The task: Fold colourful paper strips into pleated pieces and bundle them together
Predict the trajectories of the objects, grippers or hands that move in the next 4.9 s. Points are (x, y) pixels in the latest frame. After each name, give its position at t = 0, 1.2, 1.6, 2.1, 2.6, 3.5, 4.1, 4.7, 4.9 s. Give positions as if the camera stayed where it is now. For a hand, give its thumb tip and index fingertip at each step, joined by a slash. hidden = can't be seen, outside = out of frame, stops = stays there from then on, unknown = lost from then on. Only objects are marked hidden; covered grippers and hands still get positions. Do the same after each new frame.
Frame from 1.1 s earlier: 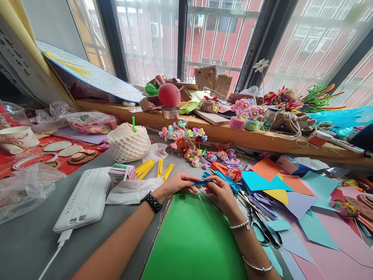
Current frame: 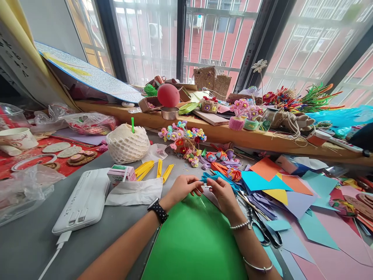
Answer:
left hand: (204, 183)/(203, 189) (204, 185)/(205, 178) (203, 182)/(206, 179) (201, 181)/(202, 178) (198, 180)/(201, 178) (200, 180)/(198, 179) (202, 182)/(198, 185) stops
right hand: (208, 180)/(208, 181) (210, 178)/(209, 184) (210, 179)/(211, 176) (209, 181)/(209, 180) (208, 183)/(207, 181) (207, 183)/(207, 177) (208, 180)/(208, 185) (212, 176)/(215, 185) (213, 176)/(216, 186)

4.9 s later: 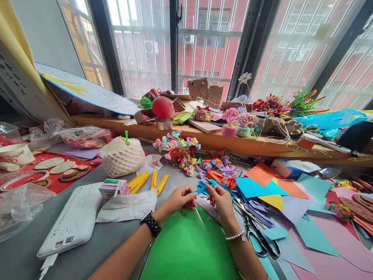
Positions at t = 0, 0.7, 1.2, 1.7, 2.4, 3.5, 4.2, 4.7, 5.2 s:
blue pleated paper strip: (200, 191) (204, 190) (205, 191) (193, 187) (182, 183) hidden hidden hidden hidden
bunch of folded blue paper strips: (218, 187) (218, 187) (218, 187) (218, 187) (218, 187) (218, 187) (233, 193) stops
left hand: (199, 194)/(194, 198) (200, 196)/(196, 200) (199, 196)/(197, 201) (192, 186)/(193, 188) (185, 179)/(188, 178) (208, 191)/(207, 190) (211, 193)/(211, 192) (208, 196)/(210, 194) (204, 196)/(206, 195)
right hand: (207, 185)/(211, 195) (214, 182)/(213, 190) (217, 182)/(215, 186) (200, 190)/(202, 192) (198, 196)/(196, 198) (181, 214)/(183, 216) (181, 214)/(182, 215) (181, 213)/(183, 218) (180, 213)/(184, 218)

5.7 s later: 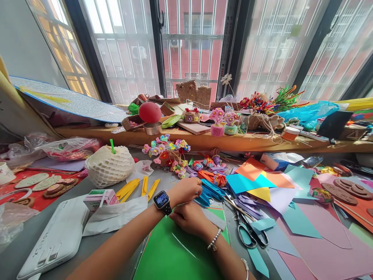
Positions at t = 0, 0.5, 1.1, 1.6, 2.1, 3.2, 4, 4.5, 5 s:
bunch of folded blue paper strips: (210, 192) (212, 191) (213, 190) (212, 189) (211, 189) (214, 188) (218, 189) stops
left hand: (198, 194)/(197, 196) (200, 188)/(200, 191) (201, 188)/(204, 187) (199, 189)/(201, 186) (200, 186)/(200, 188) (199, 185)/(199, 188) (208, 184)/(209, 186) (210, 180)/(209, 182) (214, 180)/(214, 181)

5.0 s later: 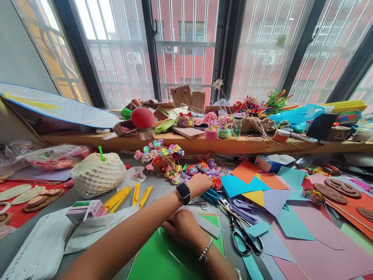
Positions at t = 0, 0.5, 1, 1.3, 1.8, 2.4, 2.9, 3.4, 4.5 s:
bunch of folded blue paper strips: (211, 197) (211, 197) (211, 197) (205, 197) (200, 205) (202, 200) (205, 200) (204, 200) (199, 183)
left hand: (208, 185)/(208, 187) (205, 187)/(206, 188) (200, 184)/(200, 186) (198, 194)/(199, 196) (191, 202)/(195, 203) (195, 196)/(197, 197) (198, 199)/(200, 197) (199, 203)/(200, 198) (199, 188)/(200, 181)

